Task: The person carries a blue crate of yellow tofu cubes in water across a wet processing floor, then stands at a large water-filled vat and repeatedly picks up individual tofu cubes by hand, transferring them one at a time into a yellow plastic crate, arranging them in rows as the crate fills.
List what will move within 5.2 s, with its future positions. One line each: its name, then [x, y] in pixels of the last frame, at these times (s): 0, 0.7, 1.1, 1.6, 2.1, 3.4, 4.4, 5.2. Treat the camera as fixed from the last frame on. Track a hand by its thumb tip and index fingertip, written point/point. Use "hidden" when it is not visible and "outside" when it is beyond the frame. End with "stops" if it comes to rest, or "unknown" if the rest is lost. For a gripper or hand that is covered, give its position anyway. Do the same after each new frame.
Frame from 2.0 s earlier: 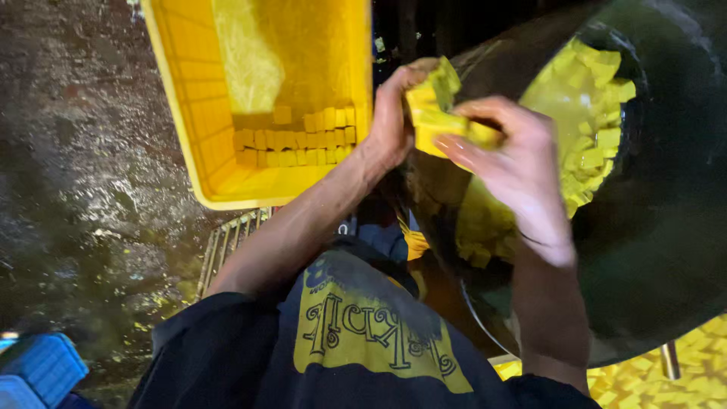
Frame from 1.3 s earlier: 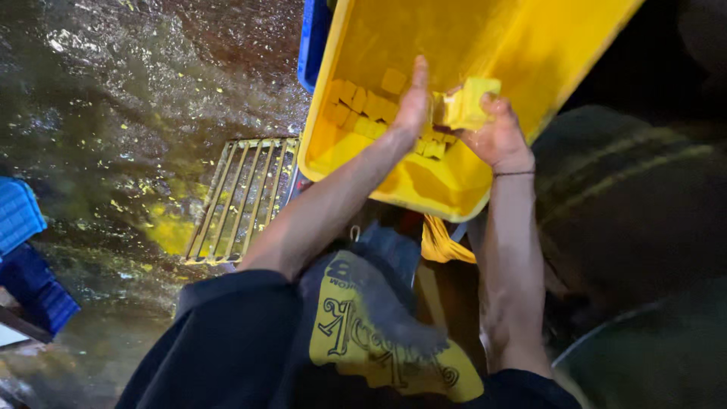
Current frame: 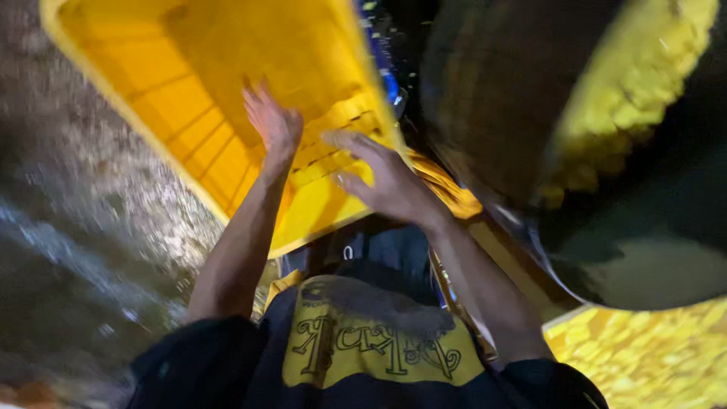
stack of yellow tofu cubes: hidden hidden hidden hidden [553, 63] hidden [355, 99] hidden
left hand: [287, 96]/[261, 60] [513, 141]/[514, 131] [515, 125]/[510, 115] [535, 80]/[523, 72] [564, 34]/[557, 39] unknown
right hand: [341, 181]/[332, 140] [455, 157]/[462, 137] [491, 140]/[487, 123] [521, 27]/[532, 10] [559, 73]/[567, 55] [504, 57]/[501, 33] [335, 121]/[324, 85] [354, 134]/[354, 107]

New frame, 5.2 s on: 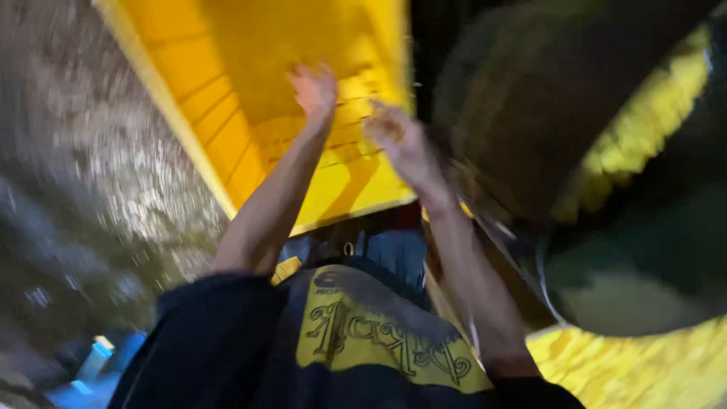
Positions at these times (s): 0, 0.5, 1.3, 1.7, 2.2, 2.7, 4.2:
stack of yellow tofu cubes: hidden hidden hidden [522, 74] [548, 90] [528, 89] [498, 50]
left hand: [333, 51]/[329, 60] [594, 128]/[613, 116] [521, 96]/[538, 70] [528, 88]/[542, 53] [564, 71]/[561, 53] [540, 51]/[555, 55] [472, 2]/outside
right hand: [371, 128]/[374, 102] [524, 154]/[533, 137] [590, 37]/[604, 33] [611, 27]/[647, 4] [563, 102]/[574, 87] [571, 59]/[593, 39] [516, 108]/[536, 53]

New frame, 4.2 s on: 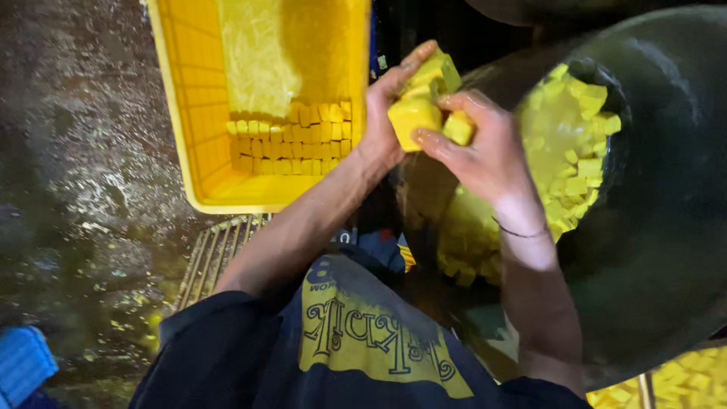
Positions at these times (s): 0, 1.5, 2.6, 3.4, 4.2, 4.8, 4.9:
stack of yellow tofu cubes: [425, 102] [288, 133] hidden hidden hidden hidden hidden
stack of yellow tofu cubes: hidden hidden hidden hidden [488, 170] [533, 101] [552, 104]
left hand: [412, 65]/[431, 43] [283, 141]/[283, 142] [444, 209]/[447, 198] [496, 163]/[509, 142] [494, 144]/[501, 145] [530, 71]/[549, 75] [550, 72]/[568, 78]
right hand: [424, 139]/[441, 100] [290, 133]/[290, 112] [428, 211]/[432, 211] [525, 98]/[527, 101] [506, 159]/[523, 149] [515, 121]/[519, 118] [489, 123]/[495, 119]

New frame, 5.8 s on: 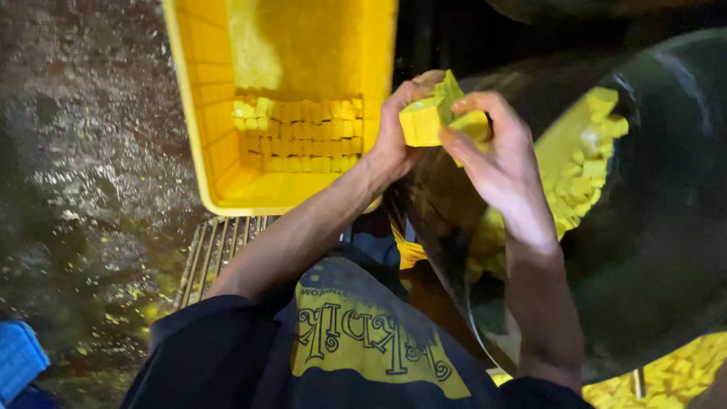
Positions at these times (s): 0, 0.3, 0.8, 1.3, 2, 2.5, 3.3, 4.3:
stack of yellow tofu cubes: [434, 114] [374, 123] [330, 114] hidden hidden hidden hidden hidden
stack of yellow tofu cubes: hidden hidden hidden hidden hidden hidden [492, 185] [548, 108]
left hand: [424, 88]/[445, 73] [372, 93]/[397, 88] [315, 69]/[321, 77] [356, 49]/[345, 38] [444, 193]/[440, 188] [483, 205]/[478, 199] [494, 163]/[500, 170] [566, 77]/[585, 86]
right hand: [436, 132]/[455, 106] [358, 136]/[394, 63] [320, 104]/[347, 75] [341, 177]/[346, 151] [415, 228]/[420, 219] [505, 192]/[528, 194] [505, 193]/[511, 186] [536, 112]/[551, 103]

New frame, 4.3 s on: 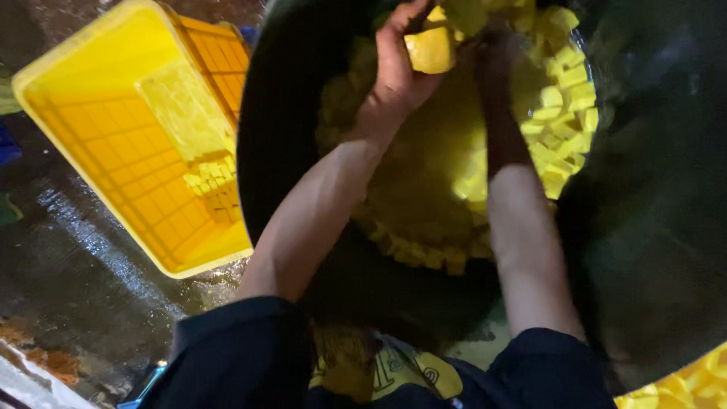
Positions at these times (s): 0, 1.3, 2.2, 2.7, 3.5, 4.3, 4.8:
stack of yellow tofu cubes: [441, 39] [252, 150] [254, 151] hidden hidden hidden hidden
stack of yellow tofu cubes: hidden hidden hidden hidden hidden [460, 141] [403, 46]
left hand: [414, 0]/outside [210, 127]/[246, 116] [235, 150]/[236, 152] [471, 192]/[474, 179] [446, 153]/[442, 147] [463, 126]/[471, 128] [376, 8]/[403, 4]
right hand: [468, 39]/[482, 18] [169, 185]/[169, 140] [206, 159]/[213, 137] [448, 225]/[465, 210] [455, 155]/[471, 156] [463, 143]/[470, 138] [423, 71]/[423, 55]

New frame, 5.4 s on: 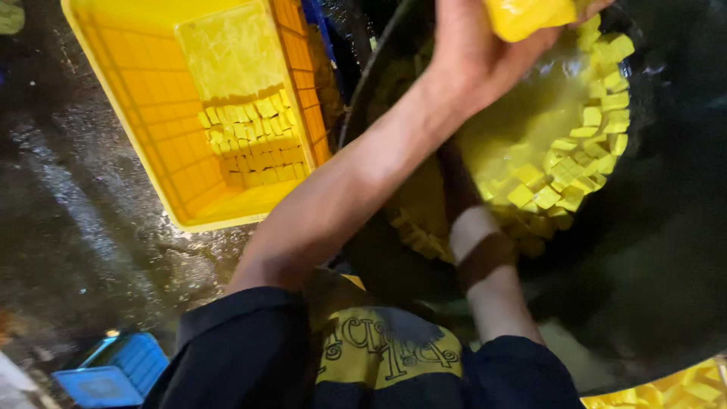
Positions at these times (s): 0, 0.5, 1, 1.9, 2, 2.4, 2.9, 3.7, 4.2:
stack of yellow tofu cubes: [532, 15] [352, 74] [295, 132] [306, 93] [306, 95] hidden hidden hidden hidden
left hand: outside [332, 43]/[358, 22] [308, 100]/[335, 90] [306, 80]/[320, 82] [309, 86]/[321, 84] [315, 40]/[295, 13] [486, 154]/[484, 142] [500, 158]/[510, 136] [498, 154]/[500, 134]
right hand: [423, 114]/[428, 104] [365, 141]/[377, 109] [245, 143]/[258, 87] [295, 93]/[309, 83] [295, 99]/[307, 83] [295, 246]/[309, 204] [454, 198]/[461, 193] [553, 120]/[573, 116] [500, 162]/[507, 160]

